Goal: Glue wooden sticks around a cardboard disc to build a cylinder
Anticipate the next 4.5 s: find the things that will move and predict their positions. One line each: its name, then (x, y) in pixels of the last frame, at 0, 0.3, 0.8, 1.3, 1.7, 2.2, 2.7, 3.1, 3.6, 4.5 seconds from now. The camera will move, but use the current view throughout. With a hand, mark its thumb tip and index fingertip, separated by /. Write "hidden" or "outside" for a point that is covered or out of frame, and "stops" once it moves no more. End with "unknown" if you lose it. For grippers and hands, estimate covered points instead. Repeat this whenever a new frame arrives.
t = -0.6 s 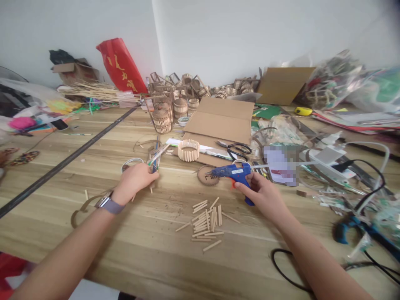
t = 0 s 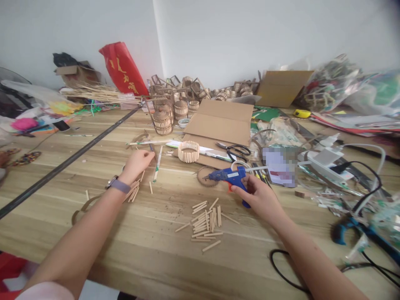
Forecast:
small bunch of wooden sticks: (134, 191) (134, 191) (130, 185) (141, 201) (150, 216) (162, 209) (185, 223) (183, 229) stops
green and white chopstick packet: (158, 163) (166, 162) stops
short wooden stick: hidden hidden hidden (130, 180) (130, 180) (130, 180) (130, 180) (130, 180) (131, 181) (174, 198)
left hand: (153, 155)/(151, 165) (164, 172)/(167, 167) (151, 202)/(138, 184) (165, 214)/(162, 185) (167, 200)/(169, 178) (170, 226)/(176, 188) (193, 246)/(198, 201) (176, 193)/(177, 192) (124, 182)/(126, 187) (152, 159)/(153, 162)
right hand: (232, 186)/(240, 188) (230, 187)/(238, 189) (230, 187)/(235, 188) (230, 188)/(236, 188) (230, 188)/(236, 188) (230, 187)/(235, 187) (229, 187)/(235, 188) (230, 187)/(236, 188) (229, 187)/(235, 189) (229, 188)/(231, 185)

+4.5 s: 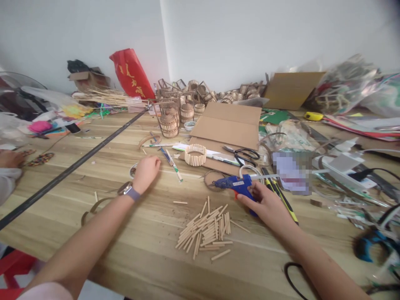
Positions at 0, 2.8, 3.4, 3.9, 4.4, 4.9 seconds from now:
blue hot glue gun: (238, 185) (237, 186) (238, 185) (239, 184) (245, 183) (248, 182)
cylinder of glued wooden sticks: (196, 155) (196, 155) (196, 155) (196, 155) (196, 154) (190, 173)
pile of short wooden sticks: (208, 229) (208, 229) (214, 231) (225, 242) (217, 237) (217, 237)
left hand: (158, 162)/(159, 165) (147, 195)/(155, 191) (219, 263)/(223, 213) (247, 268)/(245, 229) (199, 161)/(198, 159) (188, 178)/(187, 178)

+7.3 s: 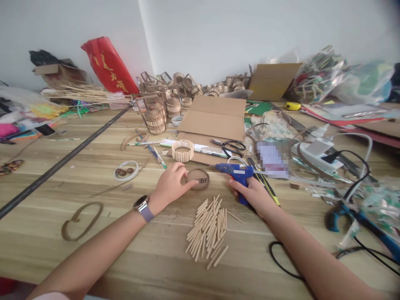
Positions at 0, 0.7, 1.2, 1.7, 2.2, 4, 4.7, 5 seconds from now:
blue hot glue gun: (239, 172) (240, 173) (239, 172) (231, 181) (227, 185) stops
left hand: (197, 181)/(187, 178) (197, 186)/(206, 170) (195, 186)/(199, 169) (195, 189)/(197, 170) (196, 189)/(195, 172) stops
right hand: (228, 182)/(231, 183) (228, 182)/(232, 185) (229, 181)/(231, 184) (222, 190)/(222, 190) (219, 193)/(216, 190) stops

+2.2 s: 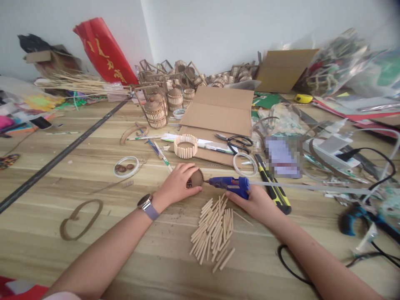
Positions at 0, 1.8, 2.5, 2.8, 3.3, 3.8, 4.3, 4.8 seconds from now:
round cardboard disc: (194, 179) (194, 180) (194, 179) (194, 179) (192, 178) (193, 176) (194, 174) (196, 171)
left hand: (200, 187)/(199, 169) (199, 188)/(200, 170) (199, 188)/(199, 170) (199, 188)/(200, 171) (193, 187)/(200, 172) (197, 184)/(196, 184) (194, 183)/(196, 184) (194, 180)/(196, 183)

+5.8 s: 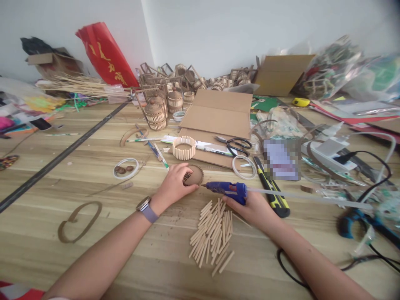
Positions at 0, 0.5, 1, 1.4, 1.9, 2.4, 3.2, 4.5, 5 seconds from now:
blue hot glue gun: (232, 190) (228, 191) (227, 190) (227, 191) (226, 191) (226, 191) (227, 192) (235, 176) (235, 176)
short wooden stick: hidden hidden hidden hidden hidden hidden hidden (212, 205) (208, 184)
right hand: (224, 196)/(220, 193) (221, 196)/(219, 195) (220, 196)/(218, 195) (220, 196)/(219, 196) (220, 196)/(219, 196) (221, 197)/(219, 195) (220, 198)/(219, 196) (218, 211)/(212, 213) (210, 187)/(208, 188)

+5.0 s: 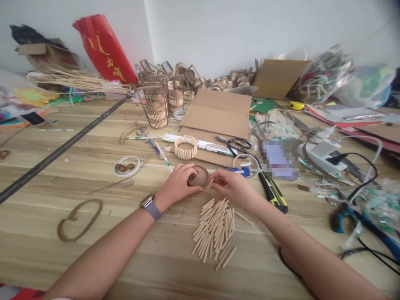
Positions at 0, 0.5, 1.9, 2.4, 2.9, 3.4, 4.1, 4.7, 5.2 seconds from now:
blue hot glue gun: (239, 173) (239, 173) (239, 173) (239, 173) (238, 176) (244, 179) (236, 187) stops
right hand: (212, 185)/(211, 186) (210, 186)/(206, 189) (208, 185)/(207, 187) (207, 188)/(202, 180) (241, 185)/(250, 191) (236, 190)/(237, 190) (229, 193)/(227, 193) stops

